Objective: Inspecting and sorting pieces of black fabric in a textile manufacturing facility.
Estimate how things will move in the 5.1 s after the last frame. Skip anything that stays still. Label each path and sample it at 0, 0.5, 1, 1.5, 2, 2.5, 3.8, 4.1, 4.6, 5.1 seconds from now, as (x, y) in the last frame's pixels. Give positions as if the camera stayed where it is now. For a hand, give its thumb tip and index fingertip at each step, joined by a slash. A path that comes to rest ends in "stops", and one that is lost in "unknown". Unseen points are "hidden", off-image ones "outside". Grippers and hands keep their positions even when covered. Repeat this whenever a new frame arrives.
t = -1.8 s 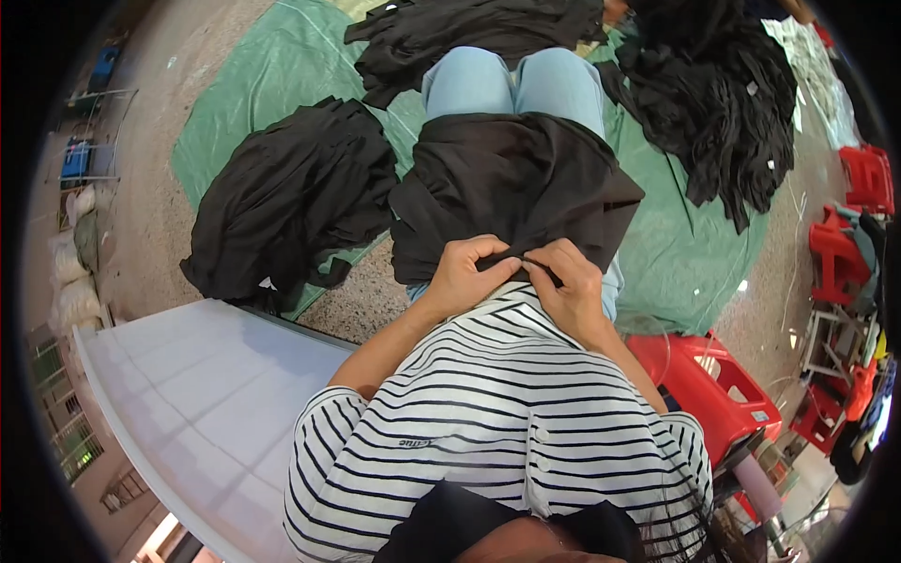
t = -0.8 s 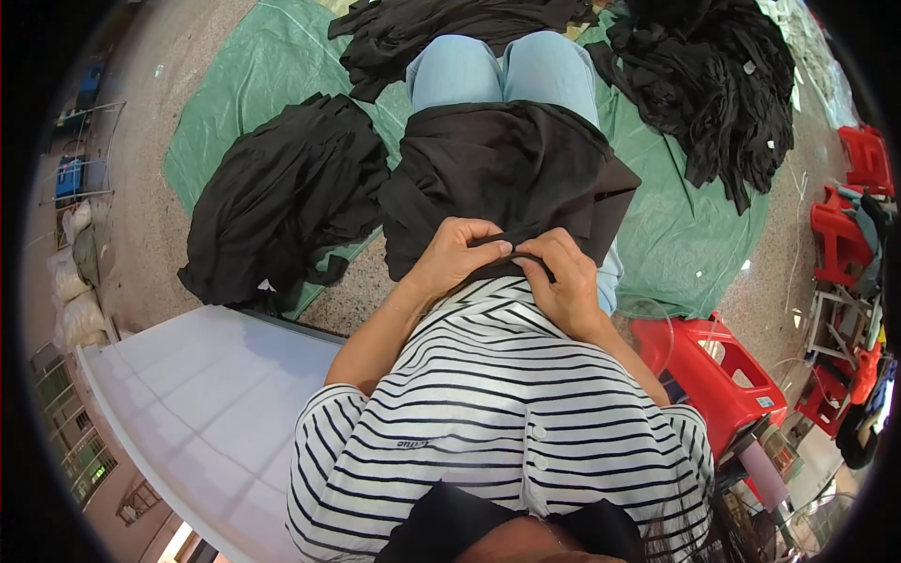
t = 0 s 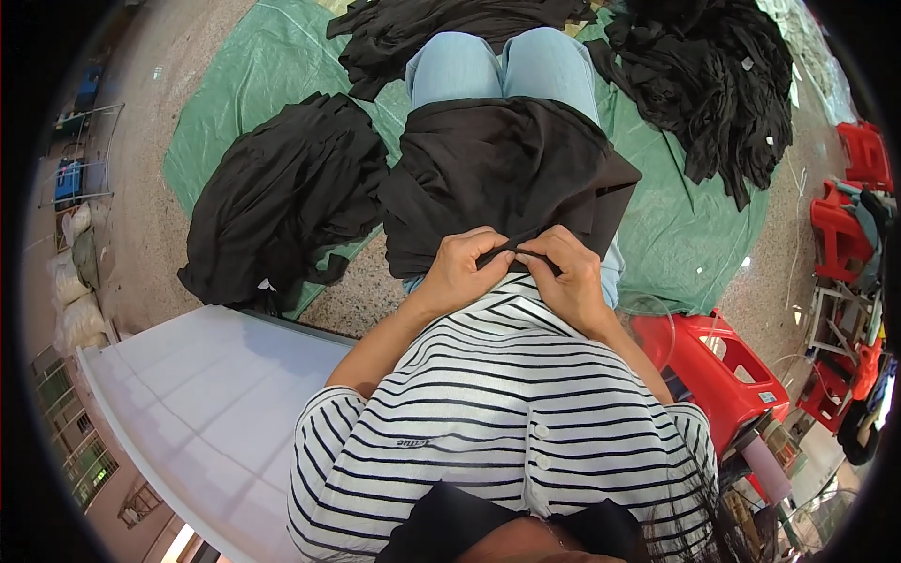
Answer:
left hand: (508, 257)/(506, 251) (506, 243)/(506, 241) (509, 233)/(509, 235) (514, 227)/(487, 231) (540, 202)/(544, 204) (520, 196)/(523, 204) (519, 239)/(519, 247) (517, 246)/(510, 254) (512, 254)/(511, 253) (509, 234)/(514, 236)
right hand: (528, 257)/(526, 246) (523, 236)/(522, 237) (522, 224)/(520, 227) (522, 270)/(526, 264) (537, 253)/(547, 244) (533, 250)/(536, 244) (535, 258)/(535, 244) (528, 258)/(527, 244) (532, 257)/(531, 247) (523, 232)/(529, 246)

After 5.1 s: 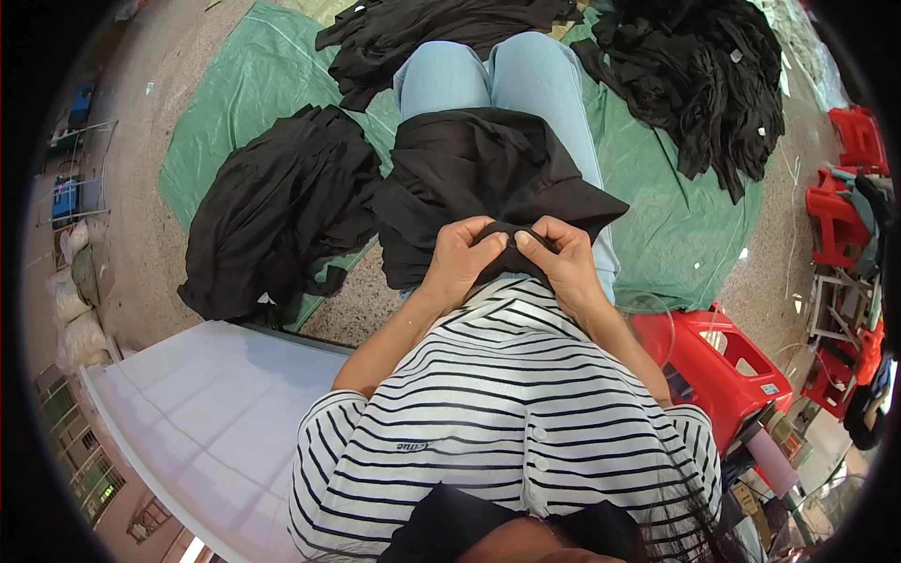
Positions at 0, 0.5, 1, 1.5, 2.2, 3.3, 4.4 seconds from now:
black shirt: (490, 176) (575, 258) outside (420, 20) stops
black shirt: hidden hidden hidden (245, 217) (257, 188) (395, 175) (530, 189)
left hand: (502, 240)/(507, 241) (501, 295)/(508, 195) outside (297, 205)/(268, 162) (282, 183)/(273, 175) (561, 297)/(597, 222) (259, 237)/(260, 241)
right hand: (516, 237)/(523, 251) (690, 304)/(699, 296) unknown

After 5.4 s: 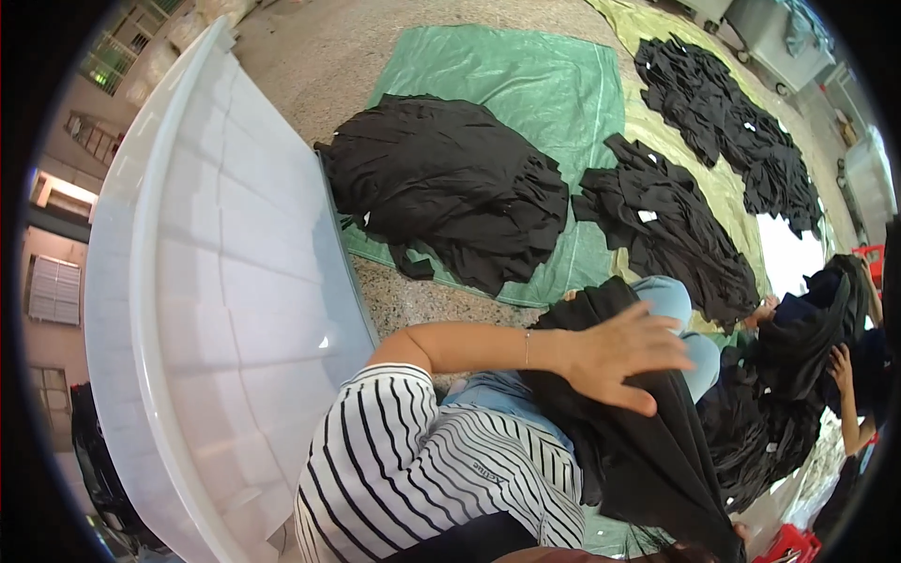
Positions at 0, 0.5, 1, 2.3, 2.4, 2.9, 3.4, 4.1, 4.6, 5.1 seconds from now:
black shirt: (648, 429) (634, 423) (581, 384) stops
bundle of black shirts: (443, 186) (443, 186) (443, 186) (458, 185) (458, 186) (454, 170) (430, 163) (375, 125) (309, 87) (383, 99)
left hand: (639, 412)/(671, 367) (623, 376)/(628, 346) (493, 221)/(538, 183) (500, 230)/(514, 219) (508, 238)/(524, 230) (454, 162)/(452, 155) (426, 139)/(420, 122) (292, 34)/(295, 24) unknown
right hand: (732, 509)/(741, 487) (742, 534)/(753, 526) (708, 475)/(727, 471) (668, 470)/(685, 455) (665, 474)/(681, 459) (663, 478)/(678, 471) (658, 473)/(672, 468) (669, 467)/(682, 461) (692, 458)/(706, 451) (715, 416)/(743, 397)

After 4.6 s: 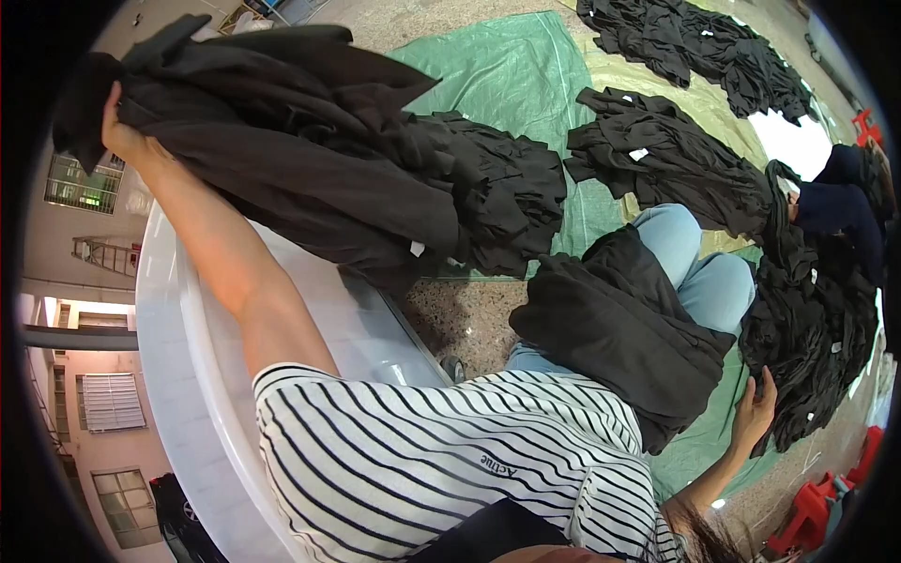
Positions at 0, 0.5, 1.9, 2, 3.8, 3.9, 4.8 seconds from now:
bundle of black shirts: (289, 148) (339, 136) (626, 311) stops
black shirt: hidden hidden (475, 192) (475, 192) hidden hidden (660, 351)
left hand: (113, 89)/(116, 79) (163, 60)/(207, 0) (553, 196)/(531, 172) (560, 201)/(534, 176) unknown
right hand: (753, 379)/(766, 368) (750, 321)/(772, 291) (724, 256)/(720, 248) (724, 256)/(721, 248) (732, 219)/(747, 199) (761, 226)/(780, 207) (728, 417)/(736, 411)

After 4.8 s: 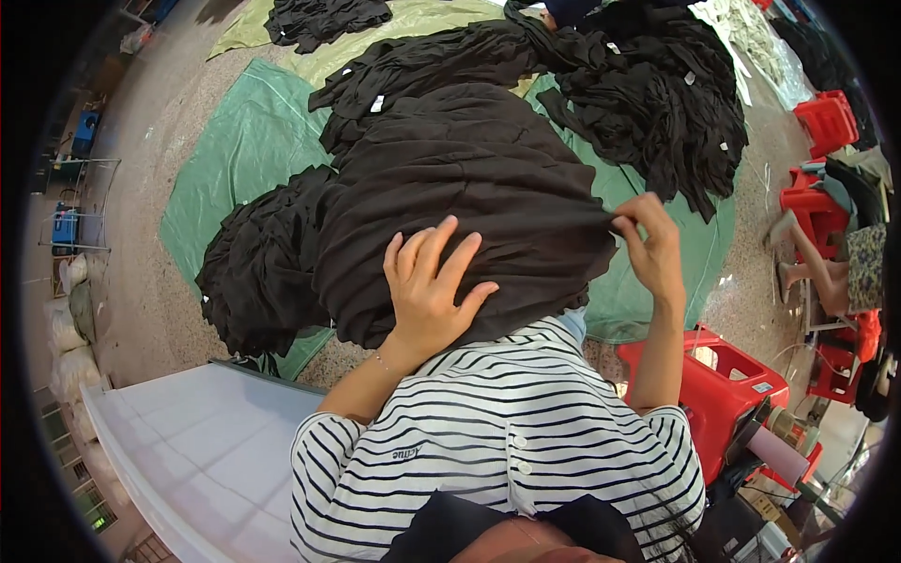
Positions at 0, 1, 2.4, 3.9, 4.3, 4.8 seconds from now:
black shirt: (472, 239) (470, 215) (454, 243) (455, 236) (452, 249) (443, 251)
left hand: (485, 282)/(471, 242) (504, 133)/(495, 122) (511, 146)/(517, 154) (495, 204)/(494, 196) (481, 209)/(483, 204) (495, 194)/(494, 202)
right hand: (623, 221)/(624, 209) (637, 92)/(638, 89) (508, 185)/(525, 172) (511, 208)/(514, 196) (500, 209)/(503, 202) (507, 206)/(509, 209)

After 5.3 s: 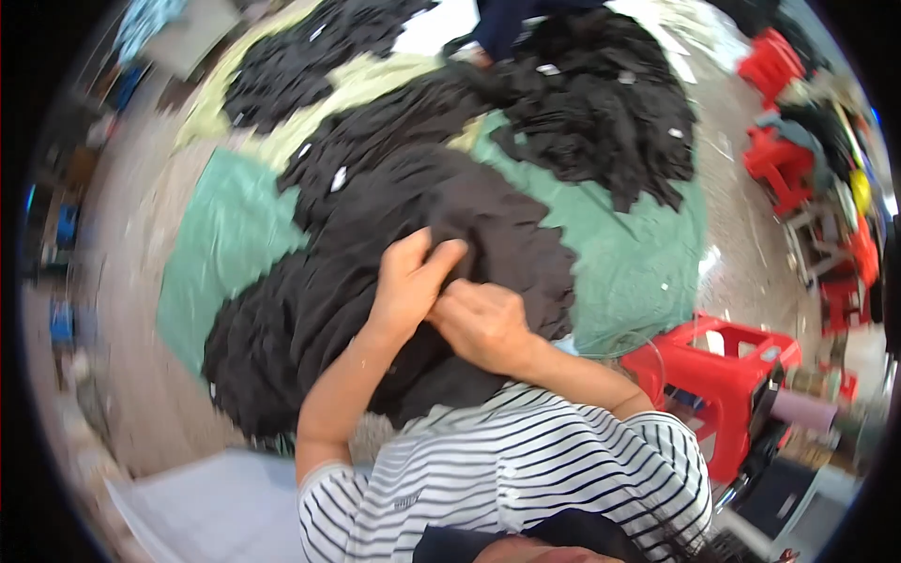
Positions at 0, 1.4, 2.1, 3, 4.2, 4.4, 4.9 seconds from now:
black shirt: (422, 317) (447, 293) (415, 317) stops
left hand: (455, 247)/(441, 266) (442, 258)/(434, 271) (476, 281)/(471, 278) (483, 242)/(485, 253) (486, 254)/(485, 262) (492, 266)/(490, 270) (489, 276)/(482, 281)
right hand: (436, 315)/(439, 312) (461, 281)/(470, 274) (488, 266)/(488, 271) (495, 296)/(508, 279) (508, 285)/(509, 273) stops

